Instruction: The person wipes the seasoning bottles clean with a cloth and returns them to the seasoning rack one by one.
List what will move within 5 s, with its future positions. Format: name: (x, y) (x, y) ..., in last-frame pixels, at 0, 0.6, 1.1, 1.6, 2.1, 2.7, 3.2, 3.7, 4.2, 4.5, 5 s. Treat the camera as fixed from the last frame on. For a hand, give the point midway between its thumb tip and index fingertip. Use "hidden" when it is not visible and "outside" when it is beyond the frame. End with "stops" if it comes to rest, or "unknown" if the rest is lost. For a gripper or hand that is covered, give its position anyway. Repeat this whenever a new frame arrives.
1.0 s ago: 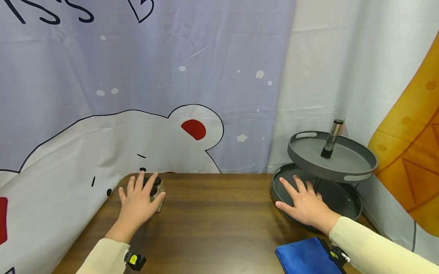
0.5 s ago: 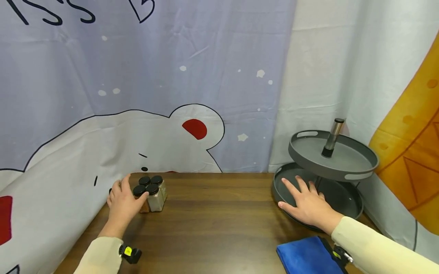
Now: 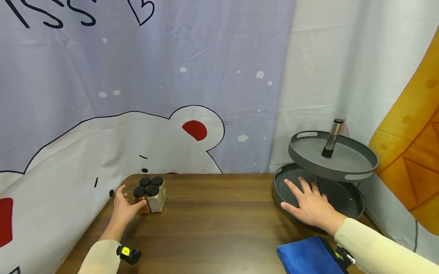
orange spice bottle with black lid: (142, 200) (142, 200) (142, 200) (142, 200) (141, 199) (140, 200) (133, 196) (131, 185) (143, 176) (150, 175) (162, 178)
left hand: (135, 192) (137, 197) (141, 198) (142, 199) (142, 199) (141, 199) (134, 194) (132, 184) (143, 176) (151, 174) (162, 177)

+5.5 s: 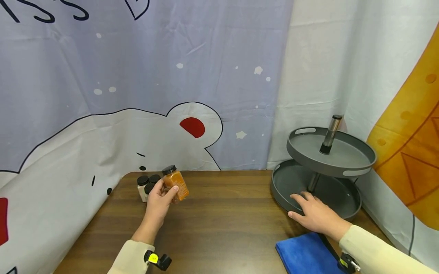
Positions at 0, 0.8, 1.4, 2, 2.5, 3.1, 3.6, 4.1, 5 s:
orange spice bottle with black lid: (176, 183) (198, 197) (210, 210) (215, 217) (217, 221) stops
left hand: (177, 182) (199, 194) (210, 208) (216, 214) (218, 218) stops
right hand: (287, 204) (289, 206) (289, 208) (290, 214) (288, 219) (289, 224) (293, 244) (297, 270) (290, 269)

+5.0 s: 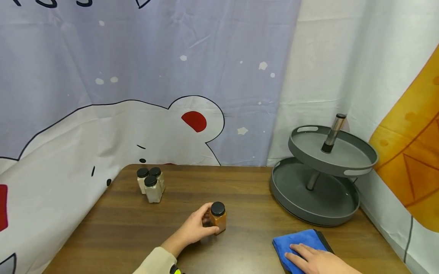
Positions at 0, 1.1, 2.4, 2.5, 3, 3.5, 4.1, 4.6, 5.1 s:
orange spice bottle with black lid: (218, 218) (221, 220) (227, 204) (227, 202) (225, 197) (224, 195) (229, 199) (230, 193) (230, 193)
blue cleaning cloth: (302, 250) (276, 216) (246, 207) (245, 205) (244, 204) (243, 205) (246, 205) (248, 201) (247, 201)
left hand: (219, 215) (222, 218) (227, 204) (227, 202) (227, 197) (226, 194) (231, 196) (227, 191) (229, 192)
right hand: (288, 265) (272, 206) (241, 197) (239, 197) (238, 201) (238, 200) (243, 196) (245, 192) (244, 191)

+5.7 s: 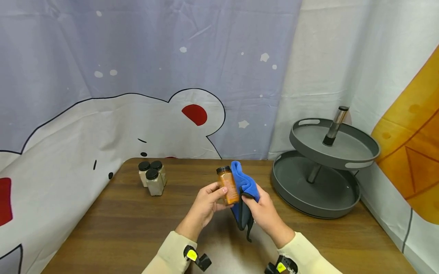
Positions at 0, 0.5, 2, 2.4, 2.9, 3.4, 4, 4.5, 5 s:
right hand: (241, 185) (242, 191) (249, 188) (246, 186) (242, 189) (246, 191) (249, 188) (244, 185) (242, 189)

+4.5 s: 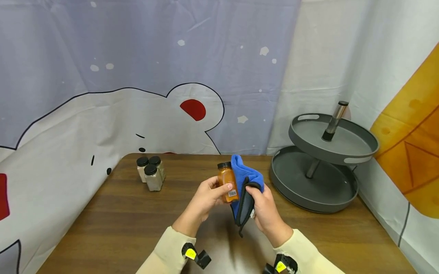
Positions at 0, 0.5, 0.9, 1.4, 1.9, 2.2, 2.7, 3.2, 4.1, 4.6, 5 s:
orange spice bottle with black lid: (228, 183) (224, 178) (226, 176) (232, 178) (230, 177) (230, 183) (233, 190) (234, 204) (232, 206) (238, 198) (230, 192)
blue cleaning cloth: (246, 188) (242, 192) (242, 194) (244, 200) (243, 203) (249, 196) (252, 184) (245, 186) (243, 186) (251, 193) (267, 194)
left hand: (231, 181) (226, 176) (227, 176) (234, 179) (233, 178) (229, 182) (234, 189) (238, 197) (236, 199) (239, 199) (232, 192)
right hand: (243, 181) (241, 185) (244, 183) (247, 186) (249, 189) (254, 184) (251, 178) (241, 184) (240, 184) (252, 181) (270, 182)

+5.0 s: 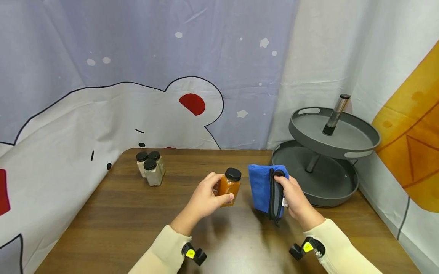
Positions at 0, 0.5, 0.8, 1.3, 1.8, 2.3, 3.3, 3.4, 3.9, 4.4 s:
orange spice bottle with black lid: (229, 187) (223, 182) (221, 181) (220, 179) (221, 177) (220, 176) (229, 174) (232, 175) (238, 179) (245, 172)
blue cleaning cloth: (266, 190) (271, 192) (262, 211) (281, 227) (294, 236) stops
left hand: (231, 187) (225, 180) (224, 178) (222, 177) (223, 175) (222, 174) (230, 176) (232, 176) (238, 181) (229, 176)
right hand: (269, 177) (268, 187) (259, 212) (270, 237) (277, 252) (275, 248) (252, 174) (247, 167) (235, 170) (245, 162)

